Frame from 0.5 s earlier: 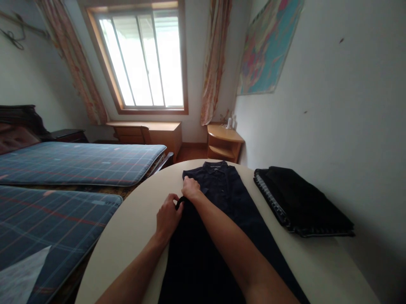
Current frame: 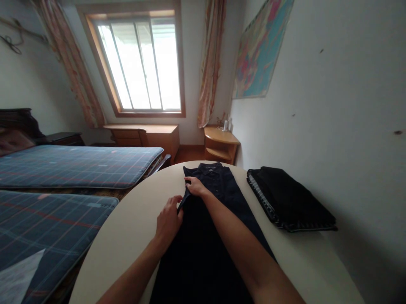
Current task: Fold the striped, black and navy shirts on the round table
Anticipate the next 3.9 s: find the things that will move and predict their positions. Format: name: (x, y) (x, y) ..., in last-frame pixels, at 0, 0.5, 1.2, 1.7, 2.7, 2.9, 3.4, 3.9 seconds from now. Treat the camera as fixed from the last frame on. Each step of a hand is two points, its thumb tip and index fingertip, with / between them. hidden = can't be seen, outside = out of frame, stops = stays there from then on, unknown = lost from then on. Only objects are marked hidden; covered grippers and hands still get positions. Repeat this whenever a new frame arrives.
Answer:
navy polo shirt: (206, 230) (219, 234) (221, 235) (223, 235) stops
left hand: (179, 208)/(182, 201) (207, 227)/(215, 217) (195, 261)/(206, 265) (211, 270)/(220, 272) (228, 279)/(236, 285) (228, 296)/(239, 295) outside/(256, 296) outside/(255, 292)
right hand: (187, 184)/(184, 178) (200, 184)/(199, 176) (207, 201)/(206, 192) (212, 198)/(213, 187) (214, 197)/(212, 187) (215, 196)/(213, 187) (215, 195)/(213, 187) (214, 197)/(213, 194)

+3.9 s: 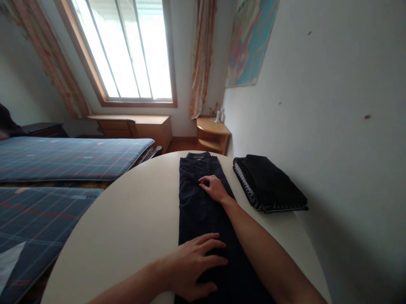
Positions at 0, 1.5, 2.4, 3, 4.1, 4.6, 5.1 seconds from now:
navy polo shirt: (207, 220) (205, 211) (203, 223) (195, 211) (195, 211) (195, 213) (194, 219)
left hand: (212, 293)/(230, 265) (195, 229)/(201, 206) (188, 213)/(192, 200) (189, 233)/(192, 210) (174, 281)/(181, 281) (146, 283)/(164, 279) (141, 284)/(163, 286)
right hand: (200, 184)/(199, 182) (183, 170)/(182, 164) (194, 204)/(194, 189) (193, 202)/(198, 189) outside/(194, 270) (226, 301)/(199, 264) (238, 297)/(214, 291)

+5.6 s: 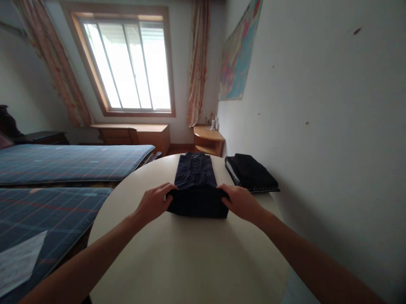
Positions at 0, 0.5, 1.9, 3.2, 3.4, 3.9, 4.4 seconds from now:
navy polo shirt: (197, 190) (196, 184) (201, 213) (202, 232) (202, 229) (203, 205) (201, 207)
left hand: (169, 195)/(177, 190) (177, 181)/(181, 177) (179, 199)/(182, 198) (180, 209)/(183, 206) (180, 199)/(182, 197) (182, 169)/(184, 167) (181, 171)/(182, 166)
right hand: (224, 197)/(216, 189) (212, 181)/(209, 178) (219, 206)/(220, 203) (218, 207)/(218, 206) (219, 198)/(219, 197) (220, 167)/(215, 166) (214, 170)/(211, 168)

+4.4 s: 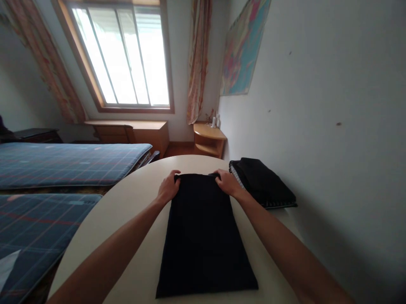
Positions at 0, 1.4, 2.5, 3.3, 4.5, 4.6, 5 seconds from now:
navy polo shirt: (202, 224) (196, 226) (197, 214) (197, 212) (182, 219) stops
left hand: (179, 179)/(180, 173) (196, 208)/(196, 192) (194, 225)/(199, 207) (198, 234)/(203, 215) (156, 191)/(156, 194) (158, 193)/(156, 193) (161, 195)/(162, 188)
right hand: (217, 178)/(213, 175) (199, 193)/(205, 184) (212, 189)/(218, 181) (224, 183)/(225, 182) (155, 216)/(156, 213) (154, 217)/(156, 216) (156, 223)/(158, 207)

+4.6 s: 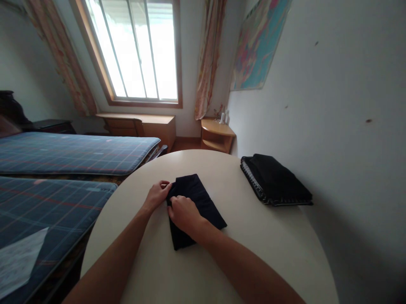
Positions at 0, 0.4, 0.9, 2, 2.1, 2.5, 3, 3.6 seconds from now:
navy polo shirt: (195, 209) (194, 210) (193, 211) (214, 203) (214, 203) (218, 203) (251, 177) (275, 174)
left hand: (171, 184)/(170, 185) (175, 186)/(175, 180) (177, 188)/(177, 180) (198, 189)/(192, 184) (196, 189)/(191, 189) (201, 195)/(197, 195) (237, 174)/(232, 164) (267, 174)/(260, 164)
right hand: (170, 206)/(171, 205) (173, 211)/(173, 196) (199, 190)/(202, 186) (225, 191)/(230, 199) (225, 192)/(230, 199) (228, 190)/(230, 195) (267, 164)/(266, 162) (283, 161)/(285, 160)

